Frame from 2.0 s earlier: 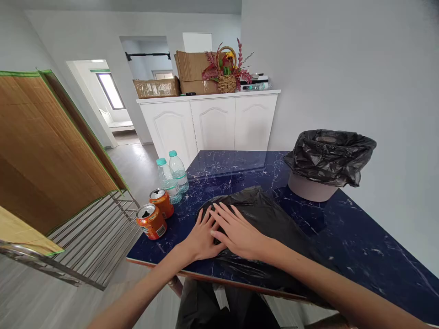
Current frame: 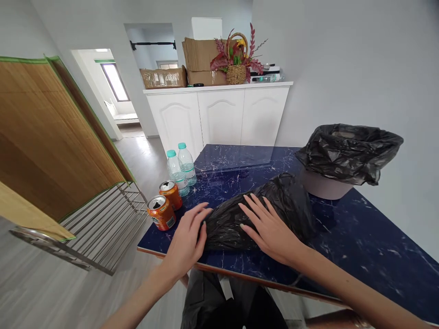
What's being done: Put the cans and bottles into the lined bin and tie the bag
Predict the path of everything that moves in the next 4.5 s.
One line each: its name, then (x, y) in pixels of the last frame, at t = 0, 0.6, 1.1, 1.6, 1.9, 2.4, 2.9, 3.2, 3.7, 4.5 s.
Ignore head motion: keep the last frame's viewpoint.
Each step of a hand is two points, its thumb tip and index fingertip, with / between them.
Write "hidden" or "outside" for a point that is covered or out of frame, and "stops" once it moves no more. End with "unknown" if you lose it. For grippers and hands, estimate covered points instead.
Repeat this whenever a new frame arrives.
flat black plastic bag: (257, 218) (244, 223) (250, 234) (259, 228) (251, 229) (260, 230) (257, 218) (259, 217) (260, 216) (258, 207)
left hand: (206, 225)/(212, 210) (211, 257)/(219, 226) (198, 251)/(211, 245) (259, 244)/(261, 228) (260, 258)/(264, 231) (237, 257)/(243, 228) (249, 204)/(246, 209) (247, 200)/(250, 194) (247, 218)/(255, 204) (233, 211)/(239, 203)
right hand: (241, 229)/(234, 206) (256, 203)/(253, 193) (220, 294)/(218, 224) (265, 219)/(277, 193) (254, 231)/(251, 209) (260, 272)/(246, 250) (269, 227)/(267, 204) (251, 231)/(251, 211) (252, 230)/(252, 207) (261, 234)/(261, 214)

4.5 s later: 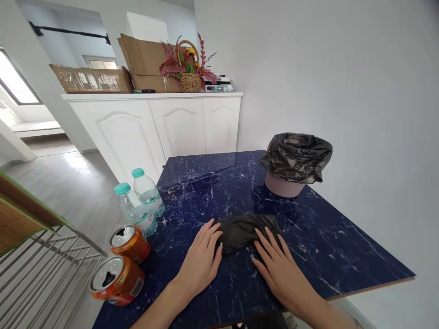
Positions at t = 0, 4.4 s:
flat black plastic bag: (246, 232) (323, 213)
mauve plastic bin: (290, 169) (234, 207)
black bin liner: (296, 156) (235, 197)
left hand: (221, 247)/(226, 234) (180, 236)/(180, 218)
right hand: (255, 263)/(250, 238) (260, 192)/(258, 202)

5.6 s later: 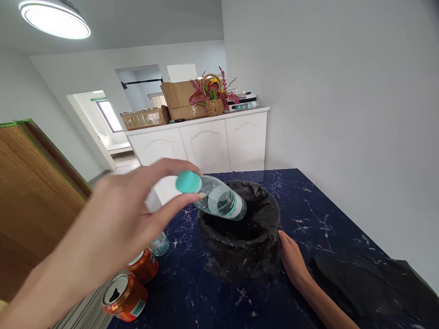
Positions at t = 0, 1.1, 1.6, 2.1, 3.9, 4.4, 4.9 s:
clear bottle with teal cap: (214, 196) (219, 230) stops
clear bottle with teal cap: (158, 242) (158, 242) (151, 233) (209, 203) (246, 234) stops
orange soda can: (143, 264) (143, 264) (143, 264) (143, 264) (204, 196) (238, 219) (238, 219)
orange soda can: (126, 297) (126, 297) (126, 297) (126, 297) (126, 297) (126, 297) (134, 287)
left hand: (194, 197)/(190, 171) (189, 185)/(190, 184) (149, 214)/(145, 210) (203, 201)/(202, 179) (202, 209)/(190, 180) (157, 241)/(155, 219) (142, 285)/(138, 261)

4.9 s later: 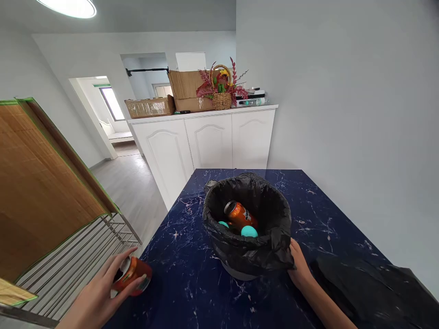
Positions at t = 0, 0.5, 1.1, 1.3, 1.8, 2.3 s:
black bin liner: (248, 224) (253, 222) (250, 220) (249, 221) (248, 220) (249, 196)
orange soda can: (132, 275) (196, 194) (251, 212) (251, 212) (251, 212) hidden
left hand: (141, 273)/(137, 250) (203, 187)/(193, 170) (223, 182)/(224, 170) (196, 195)/(197, 193) (201, 191)/(204, 200) (199, 149)/(198, 137)
right hand: (277, 232)/(270, 233) (279, 231)/(268, 232) (280, 228)/(268, 229) (278, 230)/(269, 230) (294, 220)/(289, 227) (310, 154)/(316, 163)

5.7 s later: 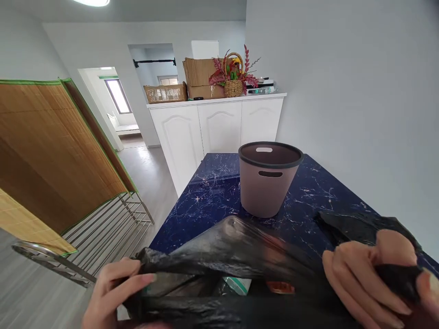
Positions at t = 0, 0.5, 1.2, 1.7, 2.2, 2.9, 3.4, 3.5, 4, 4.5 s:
black bin liner: (237, 274) (236, 272) (234, 265) (241, 267) (243, 270) (251, 267) (246, 271) (247, 273) (240, 266) (236, 262)

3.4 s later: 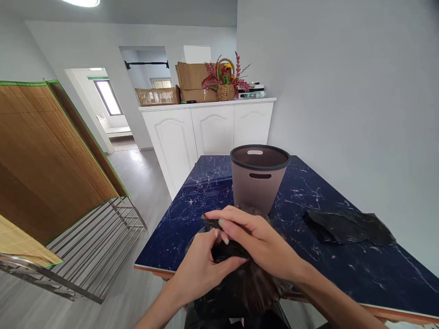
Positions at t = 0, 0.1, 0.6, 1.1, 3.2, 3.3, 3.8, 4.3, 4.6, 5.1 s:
black bin liner: (237, 272) (237, 275) (231, 268) (228, 265) (228, 264) (228, 269) (231, 272) (233, 266) (227, 265) (224, 258)
left hand: (237, 254)/(230, 252) (236, 245)/(229, 255) (218, 235)/(220, 233) (194, 229)/(207, 241) (209, 255)/(219, 238) (208, 252)/(218, 247) (207, 247)/(211, 253) (224, 263)/(223, 257) (225, 218)/(230, 234) (209, 207)/(212, 227)
right hand: (225, 220)/(205, 218) (227, 221)/(209, 211) (228, 249)/(218, 245) (263, 231)/(254, 251) unknown

